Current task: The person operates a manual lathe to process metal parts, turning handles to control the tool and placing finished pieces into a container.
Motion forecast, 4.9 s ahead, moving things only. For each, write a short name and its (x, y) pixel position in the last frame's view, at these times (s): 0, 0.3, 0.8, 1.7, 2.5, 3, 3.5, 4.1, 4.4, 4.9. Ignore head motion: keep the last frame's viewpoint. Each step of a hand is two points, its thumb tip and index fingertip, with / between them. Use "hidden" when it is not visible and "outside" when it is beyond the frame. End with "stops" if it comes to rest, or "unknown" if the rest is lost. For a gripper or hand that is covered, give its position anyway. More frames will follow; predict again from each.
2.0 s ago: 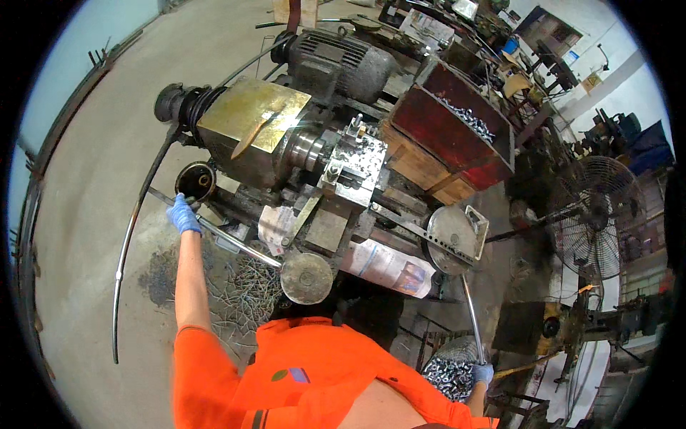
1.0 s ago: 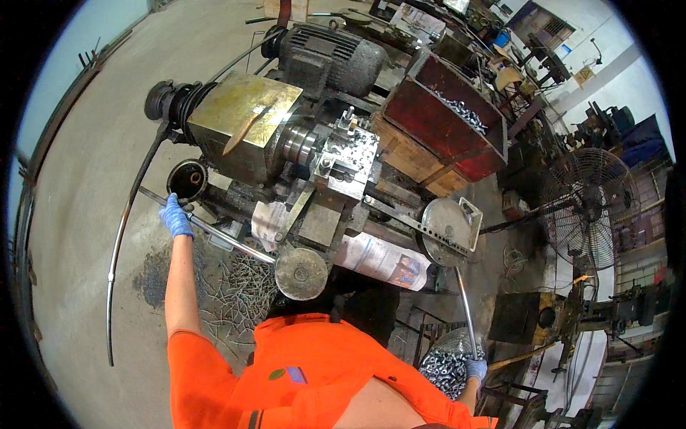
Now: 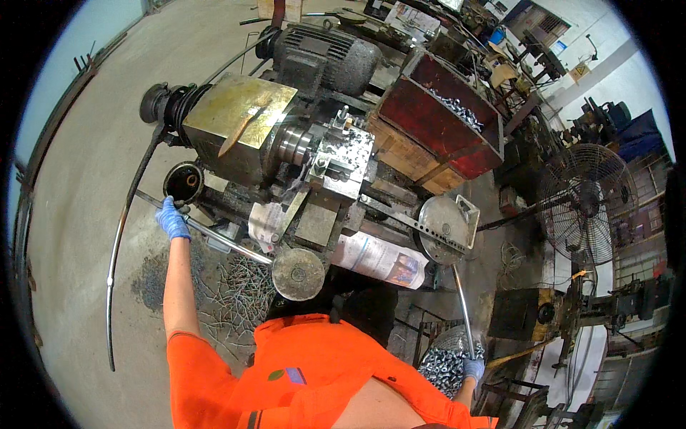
steel feed lever on large disc: (464, 309) (464, 309) (463, 310) (462, 311) (461, 312) (460, 313) (460, 315) (463, 314) (491, 288) (499, 254)
left hand: (169, 196)/(172, 198) (169, 196)/(173, 198) (169, 196)/(171, 197) (170, 195)/(171, 197) (168, 196)/(168, 198) (166, 196)/(168, 198) (165, 197)/(167, 198) (164, 196)/(169, 198) (168, 199)/(173, 202) (169, 219)/(173, 221)
right hand: (466, 359)/(475, 361) (464, 359)/(474, 362) (465, 360)/(473, 362) (462, 364)/(470, 366) (460, 363)/(467, 367) (458, 364)/(465, 368) (458, 364)/(464, 368) (454, 317)/(466, 314) (483, 280)/(489, 284) (463, 272)/(480, 265)

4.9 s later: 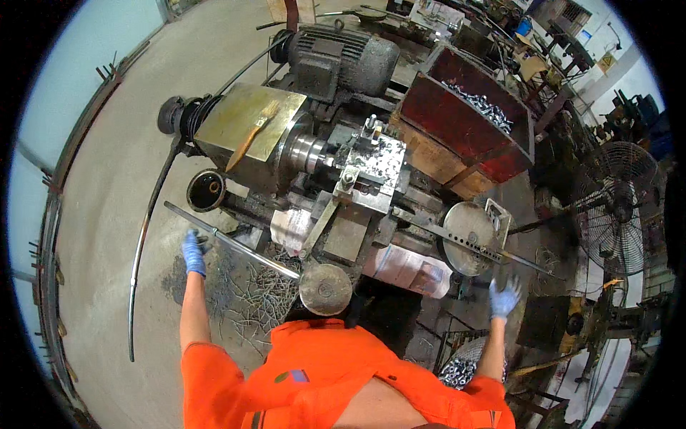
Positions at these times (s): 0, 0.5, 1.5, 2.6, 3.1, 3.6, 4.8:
wooden-handled brush: (252, 135) (252, 135) (252, 135) (252, 135) (217, 139) (294, 173) (259, 129)
left hand: (197, 226)/(202, 227) (252, 238)/(245, 240) (132, 229)/(131, 231) (213, 177)/(195, 155) (212, 156)/(208, 143) (288, 190)/(285, 173) (209, 169)/(206, 161)
right hand: (495, 283)/(512, 276) (459, 310)/(467, 310) (313, 176)/(326, 163) (464, 126)/(481, 116) (452, 254)/(460, 245) (443, 270)/(448, 264) (480, 338)/(478, 341)

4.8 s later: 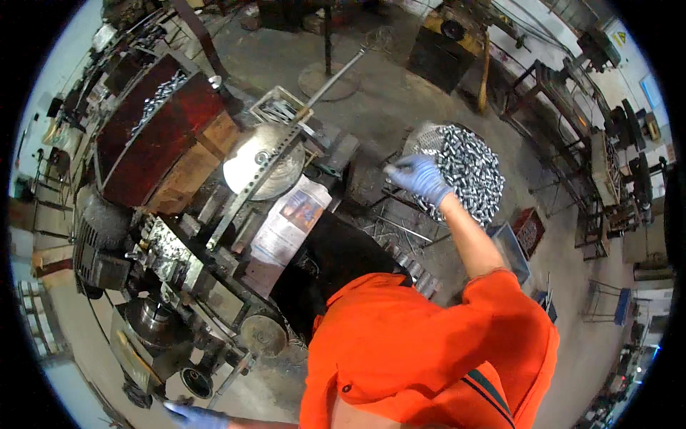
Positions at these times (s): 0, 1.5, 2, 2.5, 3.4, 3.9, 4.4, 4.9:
small shiny metal fitting: hidden hidden hidden (279, 224) (225, 288) (179, 263) (175, 268) (176, 268)
left hand: (166, 397)/(164, 393) (212, 361)/(209, 360) (213, 355)/(214, 352) (225, 313)/(220, 301) (196, 357)/(198, 343) outside outside outside
right hand: (391, 170)/(397, 169) (409, 183)/(421, 174) (413, 167)/(422, 169) (284, 261)/(276, 253) (228, 348)/(216, 334) (177, 311)/(178, 287) (178, 318)/(172, 291) (175, 313)/(175, 291)

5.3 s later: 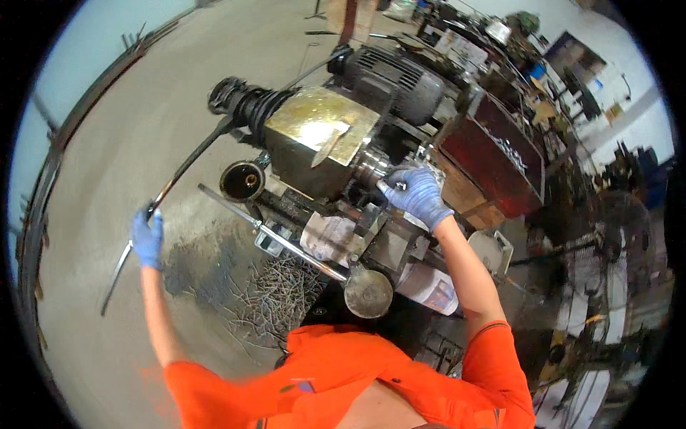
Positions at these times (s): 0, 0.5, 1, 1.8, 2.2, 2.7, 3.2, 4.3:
steel feed lever on large disc: (525, 287) (525, 287) (520, 288) (491, 339) stops
long steel clamping lever: (161, 196) (177, 221) stops
steel tool carriage block: (429, 178) (429, 178) (405, 188) stops
left hand: (156, 216)/(148, 209) (257, 239)/(252, 236) (217, 216)/(216, 214) (224, 195)/(227, 199) stops
right hand: (384, 188)/(393, 186) (490, 259)/(495, 258) (513, 293)/(524, 284) (490, 379)/(494, 385) (490, 382)/(492, 388) (487, 383)/(492, 388) stops

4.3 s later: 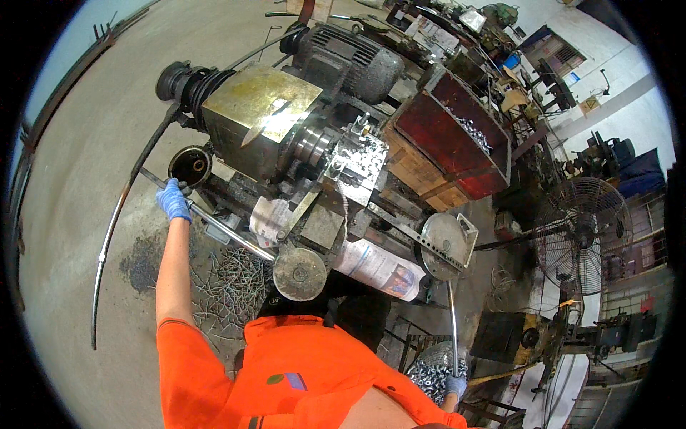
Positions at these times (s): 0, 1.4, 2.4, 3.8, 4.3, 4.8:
steel feed lever on large disc: (454, 327) (447, 334) (446, 336) (493, 266) stops
left hand: (174, 177)/(176, 178) (171, 177)/(172, 178) (170, 177)/(174, 178) (175, 183)/(178, 185) (180, 179)/(189, 185) (209, 221)/(205, 220)
right hand: (451, 377)/(456, 379) (441, 379)/(449, 385) (441, 379)/(447, 386) (457, 263)/(459, 261) (388, 264)/(400, 263) (368, 378)/(376, 383)

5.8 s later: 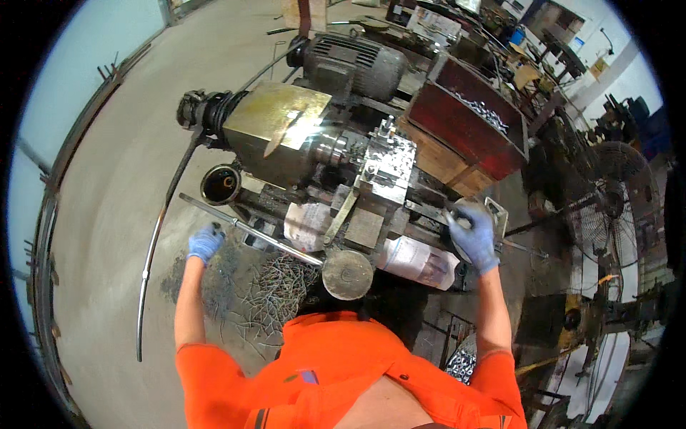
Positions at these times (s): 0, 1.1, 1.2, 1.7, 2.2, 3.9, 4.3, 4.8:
long steel clamping lever: (158, 225) (187, 215) (186, 217) (189, 225) stops
wooden-handled brush: (281, 133) (281, 133) (281, 133) (282, 125) (342, 163) (288, 123) stops
small shiny metal fitting: hidden hidden hidden hidden hidden hidden (486, 347) (424, 251)
left hand: (223, 231)/(215, 226) (194, 245)/(179, 239) (193, 236)/(179, 226) (283, 146)/(270, 122) (338, 176)/(337, 165) (266, 213)/(261, 209) (275, 208)/(274, 199) (414, 239)/(418, 256)
right hand: (447, 218)/(452, 210) (339, 163)/(358, 155) (355, 155)/(373, 148) (465, 169)/(474, 156) (459, 254)/(464, 245) (469, 352)/(477, 353) (480, 342)/(483, 346) (418, 278)/(421, 265)

